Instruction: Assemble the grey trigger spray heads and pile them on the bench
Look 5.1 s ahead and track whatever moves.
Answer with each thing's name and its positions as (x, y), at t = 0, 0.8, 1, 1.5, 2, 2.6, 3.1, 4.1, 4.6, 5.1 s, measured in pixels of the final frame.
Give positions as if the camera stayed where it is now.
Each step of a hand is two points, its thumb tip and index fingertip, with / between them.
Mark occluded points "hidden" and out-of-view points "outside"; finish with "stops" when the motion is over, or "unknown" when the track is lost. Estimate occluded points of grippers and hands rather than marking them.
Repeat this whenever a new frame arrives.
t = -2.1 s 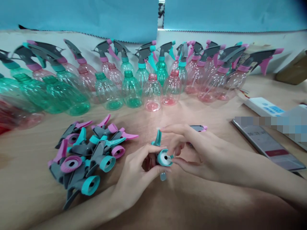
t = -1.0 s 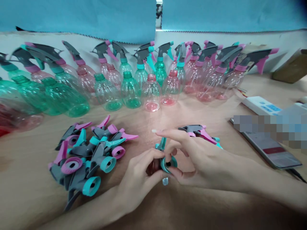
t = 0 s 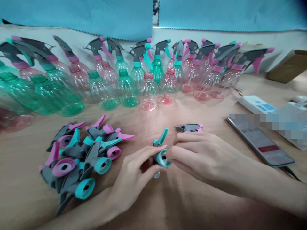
grey spray head with teal collar and trigger: (161, 155) (162, 155) (161, 164) (88, 139) (86, 141) (84, 143) stops
grey spray head with pink collar and trigger: (190, 128) (190, 128) (190, 128) (190, 128) (190, 128) (203, 134) (194, 143) (170, 176) (169, 177) (164, 176)
left hand: (163, 166)/(167, 149) (163, 164)/(170, 153) (165, 171)/(169, 156) (103, 144)/(105, 132) (123, 148)/(130, 137) (190, 140)/(203, 136) (188, 145)/(192, 137) (165, 169)/(169, 161) (159, 175)/(165, 163) (158, 171)/(163, 161)
right hand: (177, 158)/(177, 167) (175, 159)/(172, 167) (177, 163)/(175, 167) (178, 152)/(173, 145) (206, 150)/(201, 143) (212, 162)/(202, 149) (209, 160)/(199, 148) (183, 153)/(190, 167) (176, 162)/(179, 175) (172, 168)/(184, 175)

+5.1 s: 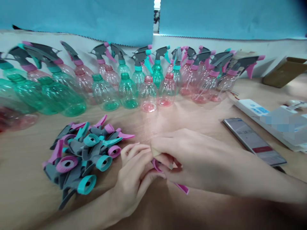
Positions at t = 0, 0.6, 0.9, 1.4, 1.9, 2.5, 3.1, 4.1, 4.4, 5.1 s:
grey spray head with pink collar and trigger: (161, 168) (153, 152) (154, 151) (157, 154) (151, 158) (153, 155) (155, 150) (155, 153) (154, 151) (154, 148)
left hand: (156, 167)/(162, 158) (152, 156)/(150, 150) (149, 153)/(151, 147) (149, 158)/(153, 155) (149, 158)/(151, 164) (146, 156)/(150, 159) (154, 153)/(153, 150) (156, 157)/(157, 151) (158, 156)/(154, 146) (157, 152)/(154, 143)
right hand: (169, 164)/(179, 169) (157, 155)/(167, 153) (158, 157)/(166, 149) (162, 156)/(160, 150) (168, 163)/(152, 163) (163, 159)/(152, 160) (159, 141)/(166, 141) (167, 152)/(167, 162) (170, 143)/(170, 149) (168, 138)/(165, 145)

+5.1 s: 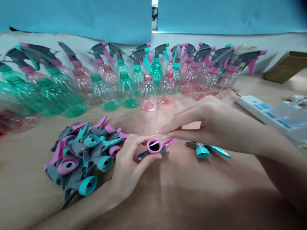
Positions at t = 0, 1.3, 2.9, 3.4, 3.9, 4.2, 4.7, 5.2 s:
grey spray head with pink collar and trigger: (155, 148) (158, 158) (160, 162) (127, 139) (94, 142) (96, 135) stops
grey spray head with teal collar and trigger: (203, 150) (203, 150) (203, 150) (203, 150) (203, 150) (203, 150) (202, 144) (179, 145)
left hand: (158, 152)/(155, 142) (162, 164)/(161, 157) (164, 166)/(163, 158) (126, 152)/(126, 138) (98, 148)/(98, 135) (139, 161)/(145, 151) (192, 155)/(205, 149) (168, 156)/(186, 152)
right hand: (169, 138)/(167, 145) (169, 155)/(140, 124) (171, 163)/(151, 150) unknown

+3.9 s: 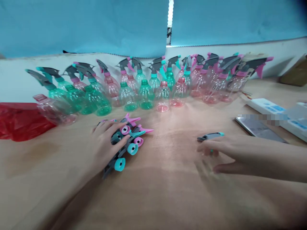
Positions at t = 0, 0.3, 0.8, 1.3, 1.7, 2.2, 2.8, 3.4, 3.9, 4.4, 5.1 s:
grey spray head with teal collar and trigger: (211, 139) (211, 139) (212, 137) (191, 136) (188, 140) (180, 134) (180, 135) (177, 133) stops
left hand: (126, 135)/(127, 125) (160, 143)/(165, 137) (203, 146)/(215, 141) (182, 144)/(197, 142) (185, 147)/(193, 143) (180, 141)/(179, 127) (181, 143)/(182, 134) (177, 138)/(179, 130) (174, 138)/(178, 131) (175, 138)/(177, 129) (176, 141)/(179, 128)
right hand: (214, 169)/(200, 156) (227, 149)/(225, 141) (221, 144)/(215, 141) (204, 136)/(194, 137) (194, 135)/(188, 136) (195, 126)/(196, 129) (191, 133)/(194, 129) (191, 138)/(195, 131) (187, 131)/(186, 129) (192, 129)/(196, 126) (185, 126)/(191, 120)

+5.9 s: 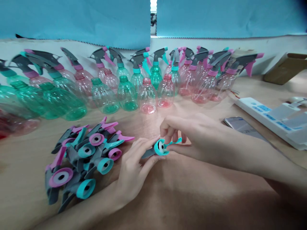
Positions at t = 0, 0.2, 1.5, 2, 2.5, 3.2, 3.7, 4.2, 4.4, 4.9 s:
grey spray head with pink collar and trigger: (96, 137) (96, 137) (96, 137) (96, 137) (96, 137) (96, 137) (87, 144) hidden hidden hidden
grey spray head with teal collar and trigger: (159, 149) (159, 149) (161, 151) (163, 154) (154, 150) (123, 128) (114, 142) (116, 140) (117, 139) (119, 137)
grey spray head with teal collar and trigger: (101, 162) (101, 162) (101, 162) (101, 162) (101, 162) (101, 162) (101, 162) (99, 165) (96, 168) (95, 174)
grey spray head with teal collar and trigger: (78, 188) (78, 188) (78, 188) (78, 188) (78, 188) (78, 188) (75, 200) (76, 201) (71, 207) (69, 200)
grey spray head with pink collar and trigger: (57, 178) (57, 178) (57, 178) (57, 178) (57, 178) (38, 183) (25, 187) (29, 191) (22, 197) (33, 193)
left hand: (159, 154)/(162, 139) (159, 154)/(163, 139) (162, 156)/(166, 148) (163, 159)/(168, 146) (157, 156)/(157, 146) (79, 166)/(79, 141) (92, 164)/(95, 141) (88, 173)/(93, 150) (96, 183)/(93, 152) (97, 182)/(100, 169)
right hand: (171, 147)/(169, 142) (171, 147)/(167, 141) (170, 149)/(165, 141) (170, 152)/(166, 148) (164, 151)/(162, 144) (109, 148)/(116, 134) (107, 169)/(104, 142) (105, 183)/(105, 137) (108, 175)/(107, 137) (123, 175)/(121, 144)

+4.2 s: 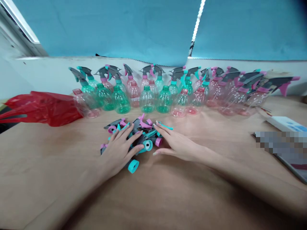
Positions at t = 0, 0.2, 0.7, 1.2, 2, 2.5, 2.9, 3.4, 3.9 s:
grey spray head with teal collar and trigger: (146, 144) (147, 144) (152, 146) (202, 153) (196, 148) (192, 146) stops
grey spray head with teal collar and trigger: (131, 164) (130, 166) (128, 162) (126, 158) stops
left hand: (141, 147)/(141, 133) (148, 154)/(144, 133) (154, 151)/(155, 143) (205, 162)/(210, 151) (200, 156)/(202, 144) (196, 151)/(197, 146) (192, 148)/(194, 144) (194, 149)/(195, 146) (195, 149)/(197, 142)
right hand: (155, 155)/(153, 125) (157, 150)/(154, 125) (176, 147)/(171, 129) (221, 152)/(221, 157) (206, 150)/(213, 141) (209, 152)/(211, 144) (207, 148)/(207, 143) (213, 148)/(214, 153) unknown

